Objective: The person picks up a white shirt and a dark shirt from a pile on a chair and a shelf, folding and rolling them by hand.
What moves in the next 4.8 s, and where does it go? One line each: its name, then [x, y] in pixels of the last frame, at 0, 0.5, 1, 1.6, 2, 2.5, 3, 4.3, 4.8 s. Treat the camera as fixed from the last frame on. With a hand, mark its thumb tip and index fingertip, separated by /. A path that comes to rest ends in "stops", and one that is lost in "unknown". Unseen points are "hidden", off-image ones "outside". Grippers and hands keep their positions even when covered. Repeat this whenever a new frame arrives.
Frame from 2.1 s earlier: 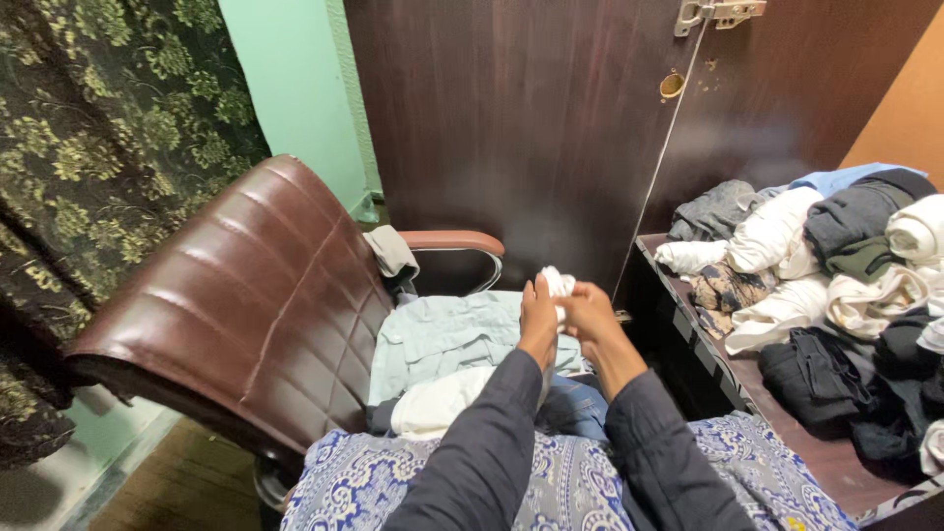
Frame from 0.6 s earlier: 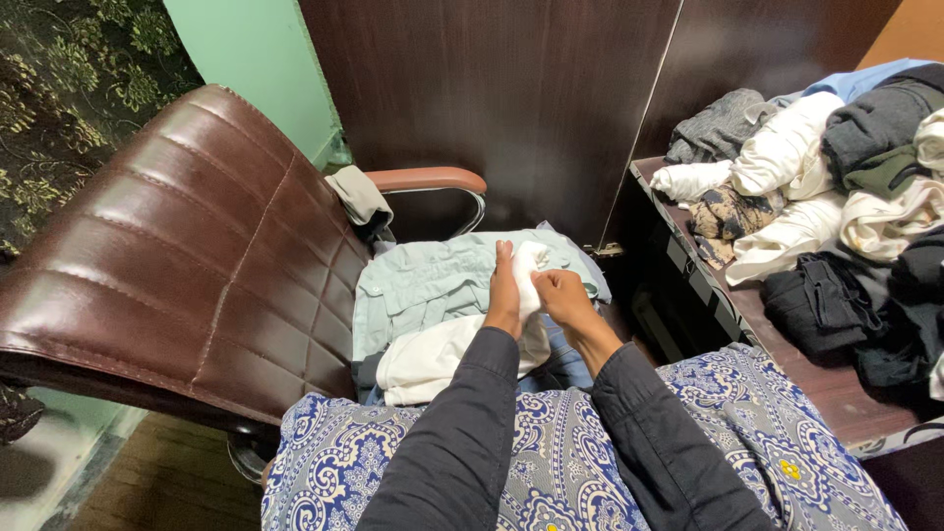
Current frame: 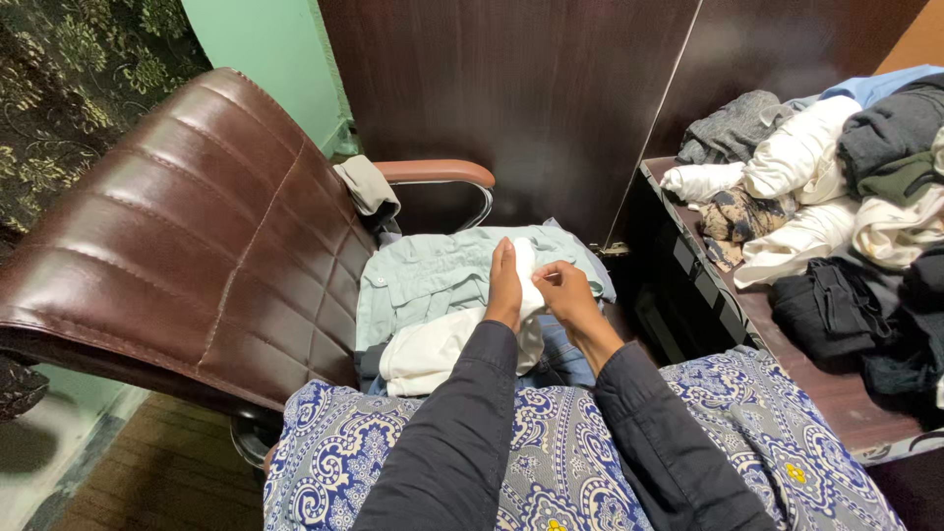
left hand: [505, 245]/[510, 236] [490, 244]/[511, 242] [478, 247]/[502, 256] [477, 245]/[496, 276] [481, 245]/[494, 248] [476, 237]/[504, 273] [478, 241]/[508, 246] stops
right hand: [534, 276]/[536, 273] [530, 271]/[533, 264] [526, 271]/[530, 270] [511, 278]/[520, 266] [523, 274]/[523, 271] [519, 274]/[522, 269] [536, 269]/[532, 269] [540, 267]/[537, 268] [530, 269]/[525, 281]

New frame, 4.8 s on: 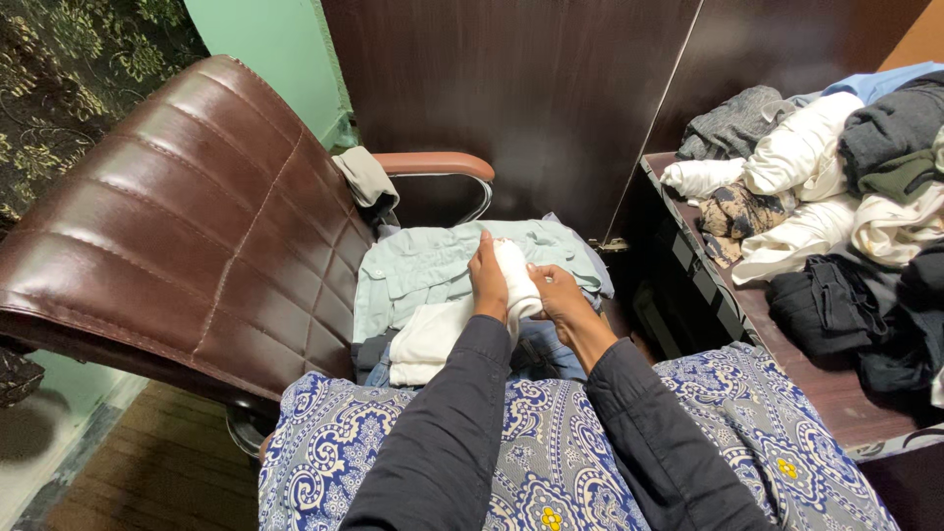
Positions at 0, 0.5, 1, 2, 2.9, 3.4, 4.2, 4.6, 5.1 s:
left hand: [483, 233]/[508, 240] [485, 233]/[486, 253] [496, 235]/[506, 243] [479, 230]/[483, 254] [470, 231]/[494, 249] [466, 229]/[487, 243] [481, 232]/[497, 243] [489, 231]/[488, 248] [485, 233]/[501, 243]
right hand: [530, 264]/[525, 276] [511, 266]/[518, 265] [537, 263]/[542, 257] [523, 264]/[521, 279] [539, 260]/[518, 266] [537, 257]/[519, 272] [546, 253]/[530, 263] [527, 258]/[533, 273] [540, 257]/[538, 266]

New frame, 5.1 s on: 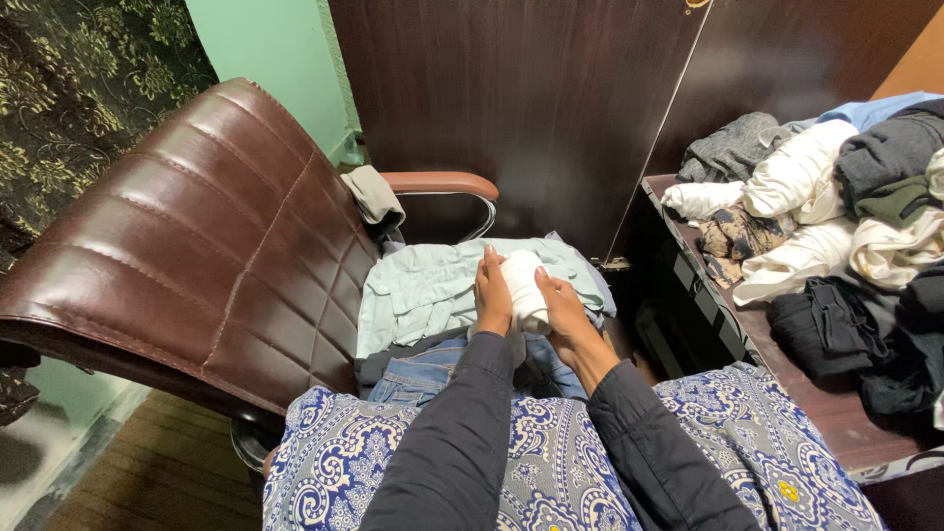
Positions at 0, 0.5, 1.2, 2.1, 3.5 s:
left hand: [488, 249]/[504, 259] [485, 250]/[505, 258] [495, 250]/[497, 260] [486, 249]/[500, 260] [499, 257]/[526, 259]
right hand: [543, 273]/[541, 282] [550, 274]/[533, 288] [522, 285]/[538, 278] [541, 275]/[522, 297] [552, 273]/[543, 282]

